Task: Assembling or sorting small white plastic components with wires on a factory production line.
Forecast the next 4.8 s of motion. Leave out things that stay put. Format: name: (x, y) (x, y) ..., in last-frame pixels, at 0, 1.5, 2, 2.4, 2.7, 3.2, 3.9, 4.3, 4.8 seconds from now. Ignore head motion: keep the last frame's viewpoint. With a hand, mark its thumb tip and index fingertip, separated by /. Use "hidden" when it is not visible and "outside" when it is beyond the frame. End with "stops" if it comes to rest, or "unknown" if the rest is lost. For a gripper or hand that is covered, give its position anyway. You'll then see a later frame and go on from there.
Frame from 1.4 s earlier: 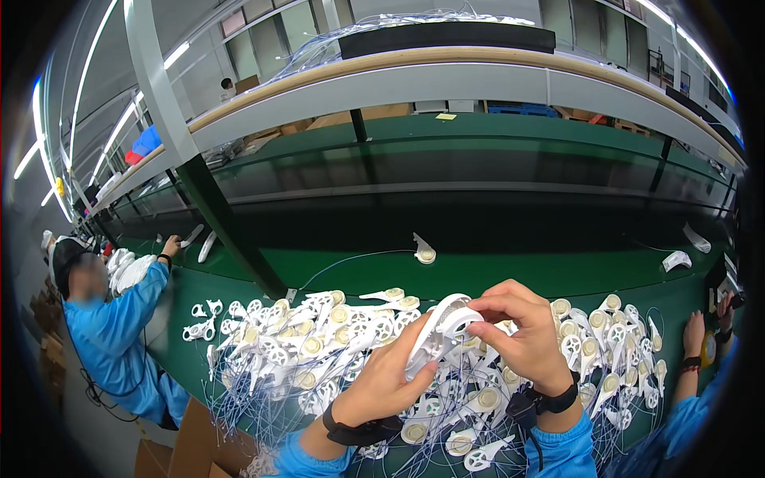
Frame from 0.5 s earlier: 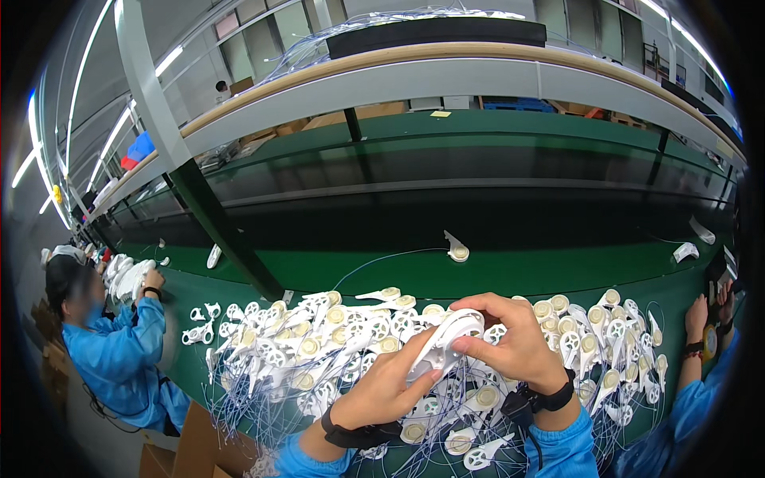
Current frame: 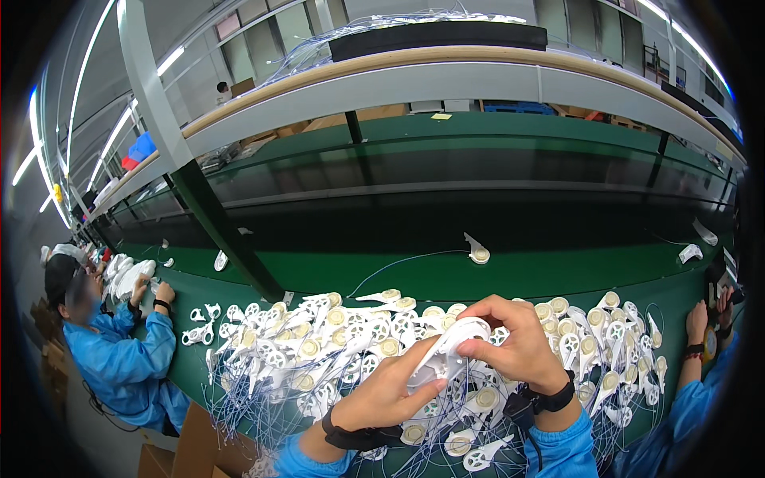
long white curved plastic housing: (440, 354) (428, 358) (426, 361) (417, 367) (411, 291) (407, 264) stops
white round wired speaker part: (466, 335) (444, 352) (439, 357) (449, 337) hidden hidden hidden hidden hidden
white round wired speaker part: (478, 252) (478, 252) (478, 252) (478, 252) (478, 252) (478, 252) (567, 260) (314, 326) (287, 342)
left hand: (446, 381)/(445, 339) (439, 381)/(433, 352) (436, 383)/(430, 357) (436, 381)/(423, 325) (276, 312)/(324, 280) (268, 306)/(293, 289) (273, 323)/(303, 311) (305, 312)/(335, 319) (297, 289)/(338, 272)
right hand: (455, 353)/(459, 321) (422, 371)/(442, 341) (420, 379)/(440, 360) (438, 343)/(441, 331) (485, 258)/(475, 274) (538, 273)/(538, 270) (535, 260)/(531, 257) (522, 195)/(526, 185) (504, 444)/(527, 424)

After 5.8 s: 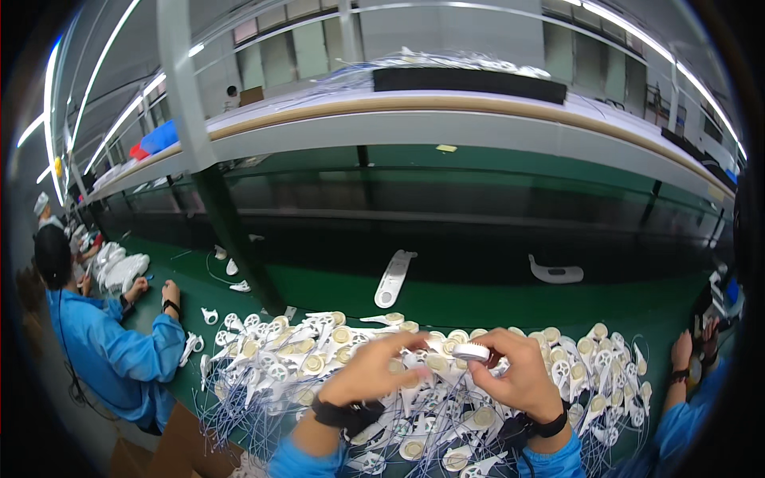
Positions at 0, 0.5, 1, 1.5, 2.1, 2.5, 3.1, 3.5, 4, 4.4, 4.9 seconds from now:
white round wired speaker part: (471, 353) (550, 351) (547, 352) (495, 404) (458, 370) (462, 360) (463, 361) (470, 360) (470, 362) (469, 367) (488, 359)
long white curved plastic housing: (393, 278) (409, 278) (403, 265) (383, 341) (427, 385) (432, 395) (429, 398) (431, 393) (435, 388) (440, 385) (444, 378)
left hand: (427, 365)/(423, 339) (417, 305)/(390, 289) (411, 271)/(396, 255) (319, 300)/(373, 298) (412, 343)/(447, 339) (426, 357)/(454, 360) (427, 357)/(453, 354) (443, 368)/(462, 359) (464, 392)/(466, 359) (467, 394)/(470, 353) (468, 391)/(472, 356)
right hand: (474, 367)/(474, 349) (500, 378)/(503, 355) (499, 377)/(503, 352) (474, 395)/(479, 364) (462, 378)/(460, 354) (461, 372)/(463, 347) (459, 374)/(459, 350) (460, 370)/(462, 348) (459, 378)/(460, 347) (461, 382)/(464, 353) (466, 380)/(469, 351)

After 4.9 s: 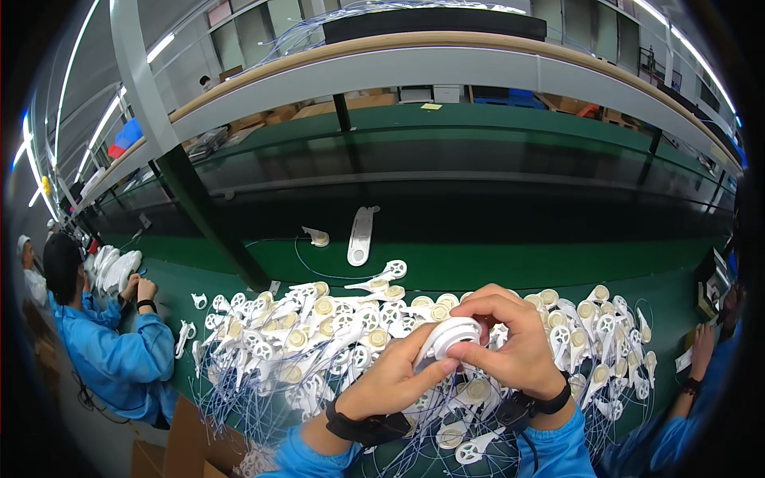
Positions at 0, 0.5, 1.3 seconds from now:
left hand: (454, 364)/(459, 324) (455, 365)/(457, 336) (455, 368)/(457, 340)

